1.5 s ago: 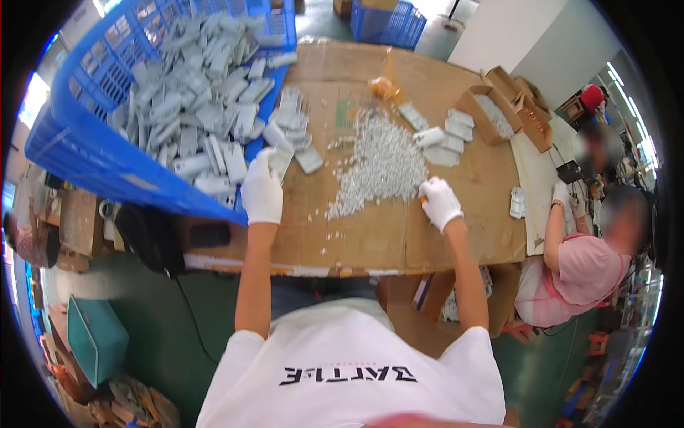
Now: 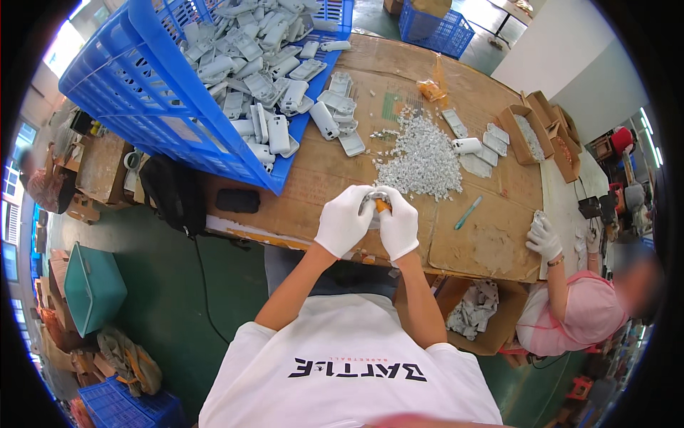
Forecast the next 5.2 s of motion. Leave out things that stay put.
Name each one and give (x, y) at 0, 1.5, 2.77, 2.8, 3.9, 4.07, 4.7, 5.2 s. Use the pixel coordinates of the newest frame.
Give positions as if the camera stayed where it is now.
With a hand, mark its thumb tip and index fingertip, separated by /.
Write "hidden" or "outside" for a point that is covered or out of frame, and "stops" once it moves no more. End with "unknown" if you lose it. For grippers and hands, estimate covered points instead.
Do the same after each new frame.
small orange-handled tool: (382, 204) (368, 283) hidden hidden (491, 176) hidden hidden hidden
white plastic shell: (372, 210) (365, 254) (393, 253) (393, 252) (534, 223) stops
white plastic shell: (352, 142) (352, 142) (352, 142) (352, 142) (352, 142) (352, 142) (352, 142) (345, 195)
left hand: (370, 203)/(372, 192) (360, 263)/(366, 248) (387, 263)/(397, 240) (389, 263)/(398, 240) (346, 112)/(343, 102) (349, 126)/(337, 118) (337, 135)/(341, 139) (333, 174)/(340, 175)
right hand: (381, 204)/(378, 190) (370, 279)/(367, 258) (390, 278)/(386, 257) (391, 277)/(388, 257) (488, 175)/(496, 161) (415, 112)/(417, 105) (391, 91)/(392, 91) (379, 105)/(377, 103)

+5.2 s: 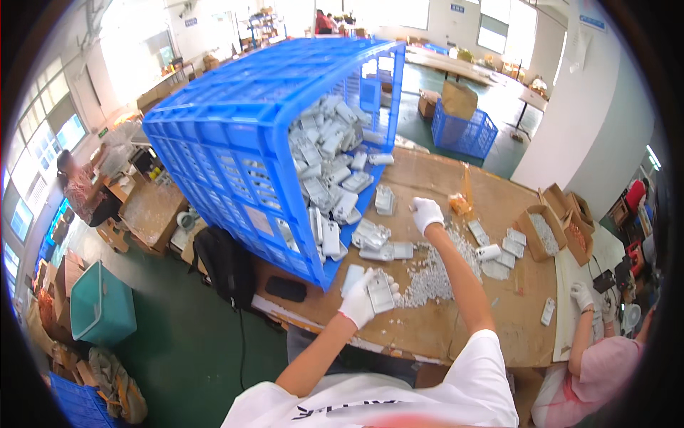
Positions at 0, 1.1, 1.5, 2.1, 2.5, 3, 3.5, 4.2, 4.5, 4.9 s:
small orange-handled tool: hidden (406, 303) (407, 320) (394, 327) (400, 329) (401, 336) (402, 343) (407, 344) (406, 345) (412, 347)
white plastic shell: (381, 292) (407, 304) (409, 321) (411, 292) (415, 295) (420, 297) (427, 296) (438, 295) (437, 297) (445, 297)
left hand: (369, 273)/(376, 274) (400, 307)/(401, 294) (399, 317)/(400, 312) (397, 296)/(400, 289) (399, 306)/(405, 290) (405, 319)/(408, 299) (404, 319)/(408, 298) (406, 324)/(412, 303) (405, 326)/(412, 305) (413, 327)/(419, 307)
right hand: (411, 212)/(410, 209) (408, 303)/(407, 289) (407, 320)/(408, 314) (395, 324)/(408, 299) (395, 323)/(409, 301) (394, 327)/(412, 306) (390, 334)/(406, 310) (398, 335)/(410, 313) (397, 338)/(410, 315) (401, 336)/(415, 313)

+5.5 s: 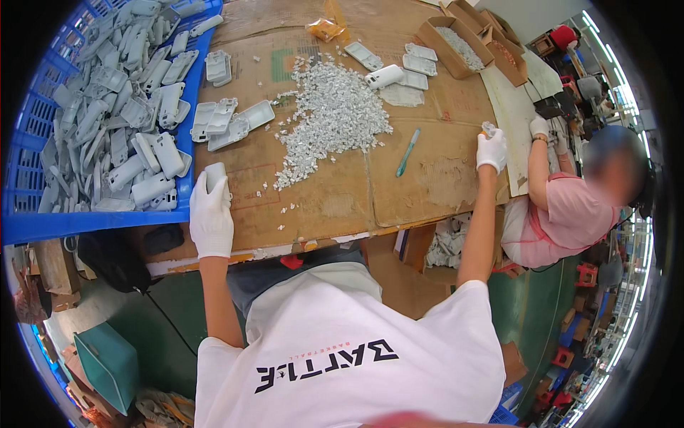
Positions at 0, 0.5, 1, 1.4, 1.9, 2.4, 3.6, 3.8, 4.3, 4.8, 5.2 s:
small orange-handled tool: (362, 180) (383, 143) (374, 155) (295, 199) (309, 201) (313, 205) (315, 220) (317, 225) (322, 231) (323, 238) (323, 244)
white plastic shell: (488, 131) (470, 138) (470, 138) (470, 138) hidden hidden hidden hidden hidden hidden hidden
white plastic shell: (217, 180) (237, 194) (242, 185) (280, 190) (298, 203) (301, 207) (301, 213) (298, 215) (306, 214) (310, 213) (307, 208)
left hand: (218, 199)/(222, 177) (238, 208)/(236, 182) (242, 189)/(235, 180) (288, 199)/(275, 178) (302, 209)/(293, 192) (304, 214)/(297, 195) (294, 212)/(291, 206) (291, 210)/(288, 207) (301, 223)/(296, 202) (304, 230)/(295, 199) (304, 224)/(293, 197)
right hand: (480, 135)/(490, 135) (385, 144)/(383, 138) (370, 157)/(369, 151) (298, 199)/(294, 187) (306, 201)/(301, 180) (312, 206)/(296, 192) (315, 221)/(299, 190) (315, 228)/(301, 191) (319, 223)/(309, 212) (316, 227)/(298, 215) (314, 224)/(294, 209)

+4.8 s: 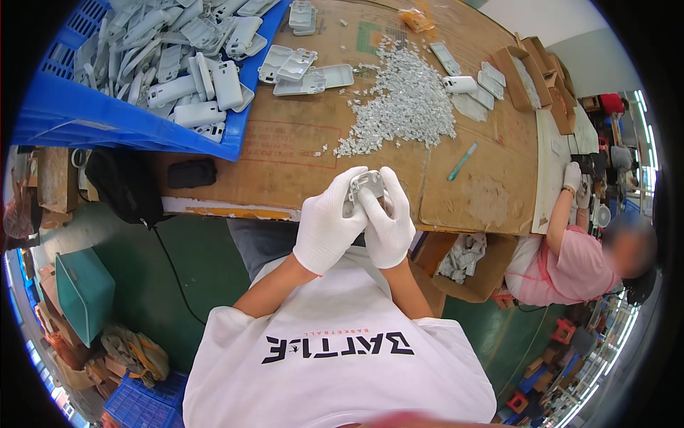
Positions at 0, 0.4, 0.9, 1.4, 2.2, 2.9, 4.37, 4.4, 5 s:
small orange-handled tool: (375, 218) (373, 224) (371, 232) (394, 215) (425, 191) hidden (451, 121) (446, 119) (329, 149)
white plastic shell: (364, 189) (363, 184) (368, 182) (377, 191) (417, 164) (533, 172) stops
white plastic shell: (299, 85) (299, 85) (299, 85) (299, 85) (299, 85) (303, 86) (304, 132) (300, 135) (325, 162)
left hand: (361, 204)/(361, 171) (361, 198)/(359, 168) (372, 190)/(373, 162) (385, 200)/(389, 176) (433, 191)/(434, 159) (303, 107)/(311, 96) (305, 131)/(298, 125) (305, 130)/(299, 120) (317, 137)/(329, 128)
right hand: (367, 205)/(359, 188) (365, 201)/(356, 181) (367, 221)/(383, 196) (372, 220)/(389, 193) (424, 189)/(439, 163) (440, 153)/(439, 145) (451, 119)/(455, 110) (443, 119)/(446, 111) (333, 148)/(327, 140)

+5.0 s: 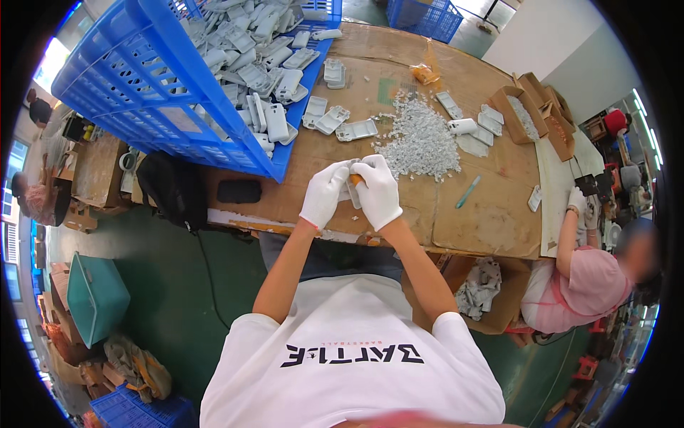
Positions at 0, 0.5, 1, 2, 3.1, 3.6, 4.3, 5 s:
small orange-handled tool: (355, 179) (367, 180) (376, 190) (369, 202) (364, 233) (368, 231) (504, 189) (445, 180)
white plastic shell: (352, 187) (359, 187) (368, 197) (354, 182) (358, 195) (366, 192) (513, 183) (534, 197)
white plastic shell: (356, 131) (356, 131) (356, 131) (356, 131) (356, 131) (356, 131) (355, 129) (323, 164)
left hand: (345, 168)/(355, 163) (361, 185)/(360, 176) (365, 189)/(367, 182) (353, 186)/(350, 180) (359, 204)/(358, 182) (367, 205)/(362, 181) (372, 158)/(375, 133) (325, 167)/(311, 145)
right hand: (358, 179)/(354, 171) (364, 179)/(366, 171) (374, 190)/(367, 178) (368, 205)/(367, 175) (361, 229)/(361, 199) (365, 226)/(362, 195) (504, 190)/(512, 186) (448, 180)/(446, 176)

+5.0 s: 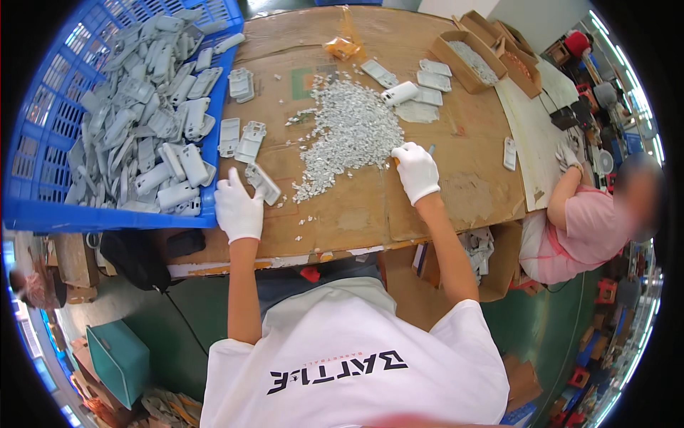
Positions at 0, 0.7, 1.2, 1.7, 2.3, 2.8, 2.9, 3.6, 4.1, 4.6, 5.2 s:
small orange-handled tool: (397, 160) (286, 174) (265, 178) (298, 172) (288, 181) (270, 228) (278, 230) (305, 240) (385, 185) (471, 144) (396, 170)
white plastic shell: (263, 183) (272, 180) (242, 186) (281, 195) (266, 200) (236, 209) (248, 208) (275, 208) (396, 167) (457, 159) (506, 155)
white plastic shell: (250, 141) (250, 141) (250, 141) (250, 141) (250, 141) (250, 141) (250, 141) (250, 141) (250, 141) (263, 167) (278, 195)
left hand: (262, 189)/(239, 172) (264, 177)/(256, 153) (262, 182)/(252, 168) (284, 187)/(279, 177) (272, 188)/(269, 183) (246, 192)/(244, 185) (260, 196)/(256, 184) (293, 215)/(284, 186) (285, 174)/(277, 151) (256, 173)/(246, 171) (270, 196)/(271, 182)
right hand: (399, 159)/(397, 156) (287, 175)/(283, 168) (266, 178)/(260, 170) (297, 174)/(290, 167) (293, 184)/(282, 172) (276, 227)/(260, 192) (284, 226)/(273, 191) (302, 232)/(284, 203) (388, 186)/(405, 162) (474, 150)/(479, 138) (396, 172)/(397, 169)

